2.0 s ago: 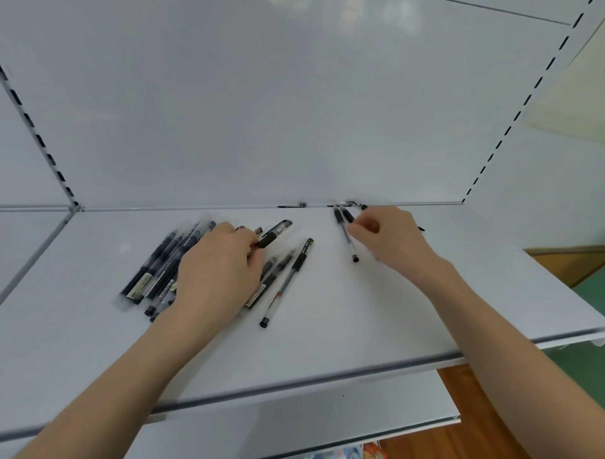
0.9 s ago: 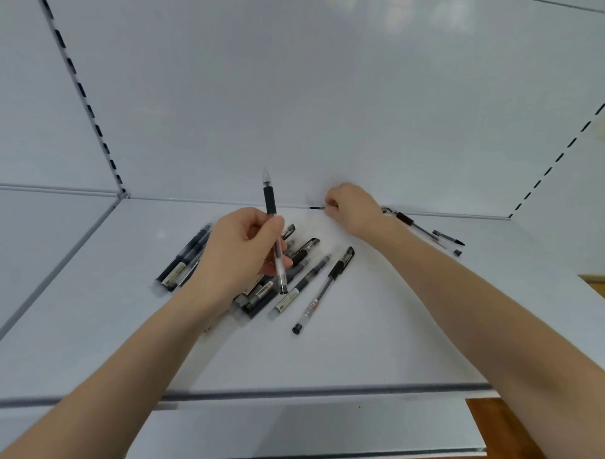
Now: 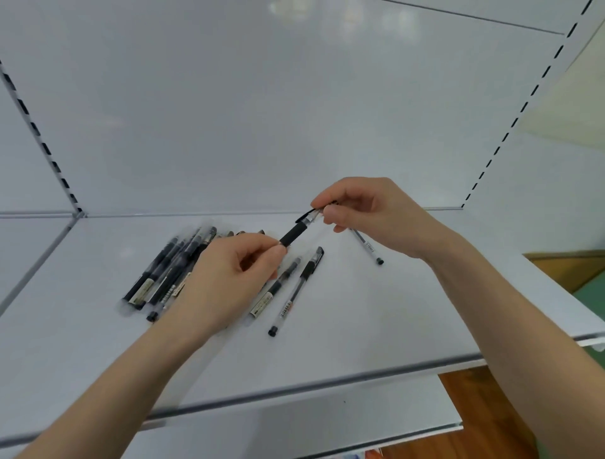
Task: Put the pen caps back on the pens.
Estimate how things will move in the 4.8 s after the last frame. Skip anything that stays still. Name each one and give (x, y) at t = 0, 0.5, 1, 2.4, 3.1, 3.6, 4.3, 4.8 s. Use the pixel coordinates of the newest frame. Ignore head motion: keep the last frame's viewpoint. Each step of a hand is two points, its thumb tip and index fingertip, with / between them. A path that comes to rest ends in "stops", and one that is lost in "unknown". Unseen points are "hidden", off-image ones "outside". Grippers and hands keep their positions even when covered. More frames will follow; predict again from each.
black-grip gel pen: (284, 242) (304, 262) hidden hidden hidden hidden hidden hidden
black-grip gel pen: (364, 242) (356, 237) (350, 233) (280, 233) (304, 259) (348, 272) hidden hidden
clear pen cap with black clip: (311, 215) (333, 244) hidden hidden hidden hidden hidden hidden
clear pen cap with black clip: (341, 211) (341, 211) (341, 211) (332, 193) (338, 233) (381, 249) hidden hidden
left hand: (281, 243)/(282, 265) (303, 258)/(296, 277) (296, 239)/(291, 247) (275, 236)/(287, 238) (295, 259)/(311, 263) (342, 272)/(355, 279) (327, 264)/(315, 263) (342, 237)/(347, 256)
right hand: (321, 211)/(311, 209) (343, 239)/(334, 227) (371, 246)/(368, 256) (332, 200)/(332, 200) (339, 233)/(329, 226) (381, 250)/(374, 237) (403, 226)/(401, 225) (388, 244)/(388, 252)

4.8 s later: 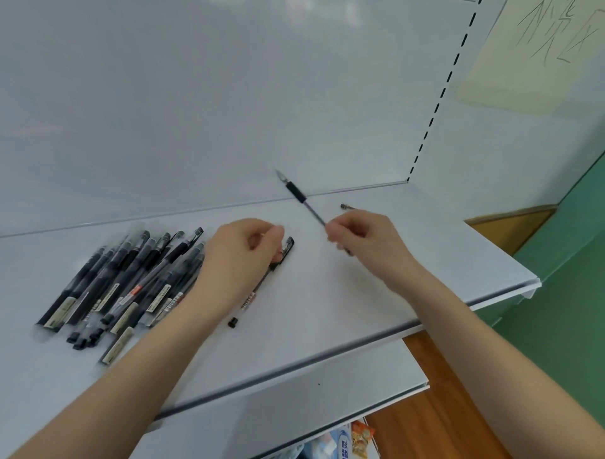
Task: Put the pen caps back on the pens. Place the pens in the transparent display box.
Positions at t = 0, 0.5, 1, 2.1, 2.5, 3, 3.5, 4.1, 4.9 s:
black capped gel pen: (262, 282) (262, 282) (262, 282) (262, 282) (262, 282) (242, 272) (260, 259) (236, 204) hidden
black capped gel pen: hidden hidden hidden hidden (237, 285) (237, 285) (263, 277) (223, 196) hidden
black-grip gel pen: (313, 211) (263, 248) (262, 260) (249, 241) (194, 244) (172, 265) hidden hidden hidden
clear pen cap with black clip: (348, 207) (345, 206) (314, 173) (268, 207) hidden hidden hidden hidden hidden
left hand: (277, 224)/(284, 243) (283, 215)/(292, 224) (281, 237)/(293, 243) (257, 235)/(268, 252) (201, 243)/(201, 254) (183, 275)/(148, 286) (177, 271)/(158, 275) (166, 212)/(179, 223) unknown
right hand: (327, 226)/(327, 234) (347, 200)/(350, 194) (321, 165)/(319, 152) (280, 198)/(280, 190) (267, 231)/(265, 242) (221, 269)/(254, 266) (248, 259)/(262, 255) (199, 188)/(206, 221) unknown

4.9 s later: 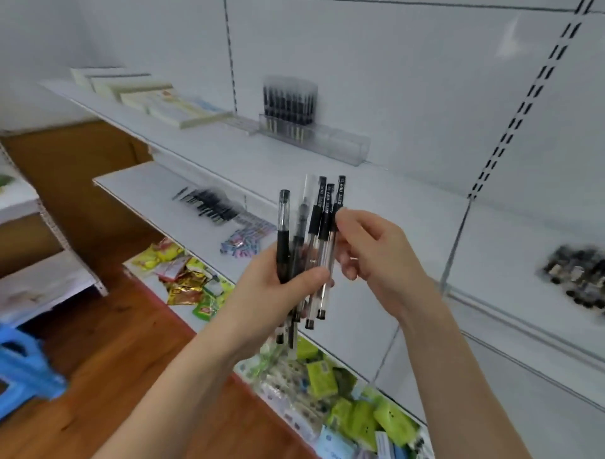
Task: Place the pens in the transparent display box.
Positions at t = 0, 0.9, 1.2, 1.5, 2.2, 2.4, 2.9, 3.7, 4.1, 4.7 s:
black capped gel pen: (332, 248) (348, 89) (351, 94) (349, 103) (341, 109) stops
black capped gel pen: (320, 256) (251, 130) (266, 114) (270, 110) (285, 106) (296, 107) (355, 91) (346, 110) stops
black capped gel pen: (314, 232) (246, 121) (265, 107) (271, 105) (287, 103) (296, 102) (283, 108) (293, 115) (315, 115) (368, 102)
black capped gel pen: (283, 256) (221, 125) (238, 107) (244, 105) (256, 103) (263, 102) (255, 108) (261, 107) (272, 113) (260, 119)
clear-capped rollerball pen: hidden hidden hidden (254, 131) (269, 120) (275, 119) (267, 123) (274, 123) (284, 127) (277, 129)
clear-capped rollerball pen: (300, 241) (235, 118) (254, 105) (261, 102) hidden hidden hidden hidden hidden (278, 107)
left hand: (329, 265)/(332, 255) (247, 130)/(250, 129) (264, 114)/(266, 113) (268, 112)/(270, 111) (282, 111)/(285, 107) (289, 110)/(293, 105) (279, 113)/(283, 111) (286, 116)/(289, 110) (296, 120)/(301, 116) (284, 124)/(292, 119)
right hand: (328, 213)/(328, 240) (353, 85)/(354, 84) (355, 90)/(356, 89) (351, 100)/(354, 99) (299, 95)/(297, 101) (301, 100)/(301, 100) (361, 90)/(363, 87) (321, 99)/(316, 103) (318, 100)/(318, 97) (369, 91)/(372, 90)

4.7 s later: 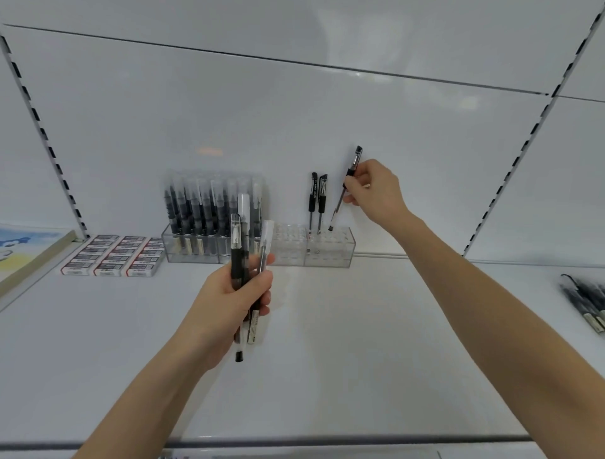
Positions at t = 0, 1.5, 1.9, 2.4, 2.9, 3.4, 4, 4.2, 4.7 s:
black capped gel pen: (345, 188) (336, 201) stops
black capped gel pen: (237, 284) (361, 214) (369, 189) (362, 187) (362, 183) (348, 207) (351, 197) stops
clear-capped rollerball pen: (260, 281) (297, 299) (298, 281) (299, 283) (296, 281) (301, 278) (318, 272) (306, 238) (282, 189)
clear-capped rollerball pen: (245, 241) (297, 267) (314, 254) (324, 256) (321, 254) (322, 257) (336, 251) (296, 250) (208, 228)
left hand: (271, 269)/(280, 255) (314, 281)/(320, 278) (313, 260)/(321, 254) (316, 269)/(319, 252) (313, 269)/(317, 250) (313, 271)/(319, 258) (324, 265)/(333, 256) (289, 263)/(298, 256) (223, 239)/(230, 248)
right hand: (349, 177)/(351, 175) (399, 172)/(388, 187) (383, 155)/(380, 161) (371, 154)/(369, 159) (373, 147)/(367, 151) (351, 184)/(350, 194) (327, 225)/(330, 230) (323, 197)/(324, 207) (291, 152)/(284, 157)

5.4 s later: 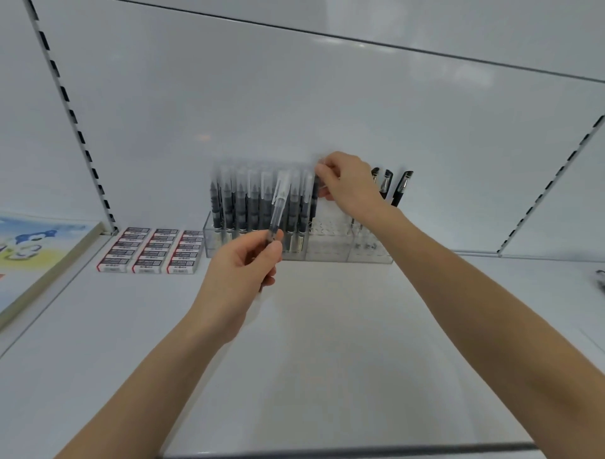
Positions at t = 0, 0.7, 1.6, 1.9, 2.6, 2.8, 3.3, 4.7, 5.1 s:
clear-capped rollerball pen: (274, 227) (307, 232) (330, 197) (325, 210) (326, 205) stops
left hand: (279, 240)/(287, 254) (308, 244)/(310, 242) (290, 307)/(272, 316) (293, 300)/(269, 300) (506, 382)/(466, 349) outside/(580, 359) outside outside outside
right hand: (320, 163)/(319, 175) (323, 194)/(322, 202) (335, 168)/(332, 177) (326, 191)/(331, 210) (594, 329)/(585, 315) outside outside outside outside

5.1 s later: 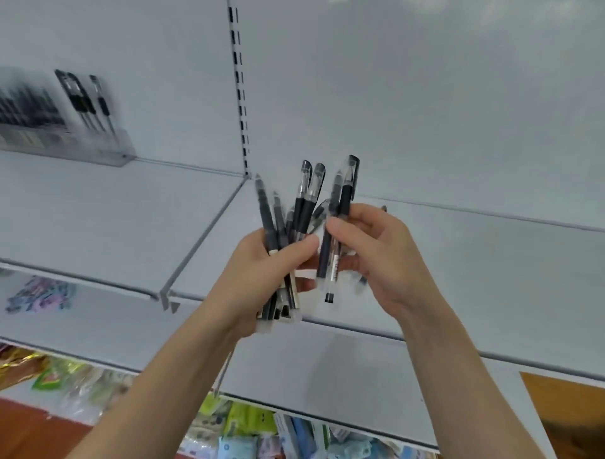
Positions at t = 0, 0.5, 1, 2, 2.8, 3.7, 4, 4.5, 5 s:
bunch of black pens: (282, 248) (42, 288) outside outside outside outside outside outside outside
black capped gel pen: (341, 228) (70, 249) outside (4, 72) (26, 94) outside stops
black capped gel pen: hidden hidden hidden hidden hidden outside (49, 82) (65, 98) outside
left hand: (320, 236)/(321, 239) (75, 276)/(73, 261) outside outside outside outside outside outside outside
right hand: (325, 221)/(318, 213) (87, 237)/(74, 234) outside (45, 74)/(36, 74) (63, 106)/(77, 108) (1, 57)/outside (58, 56)/(61, 62) (71, 85)/(83, 104) outside

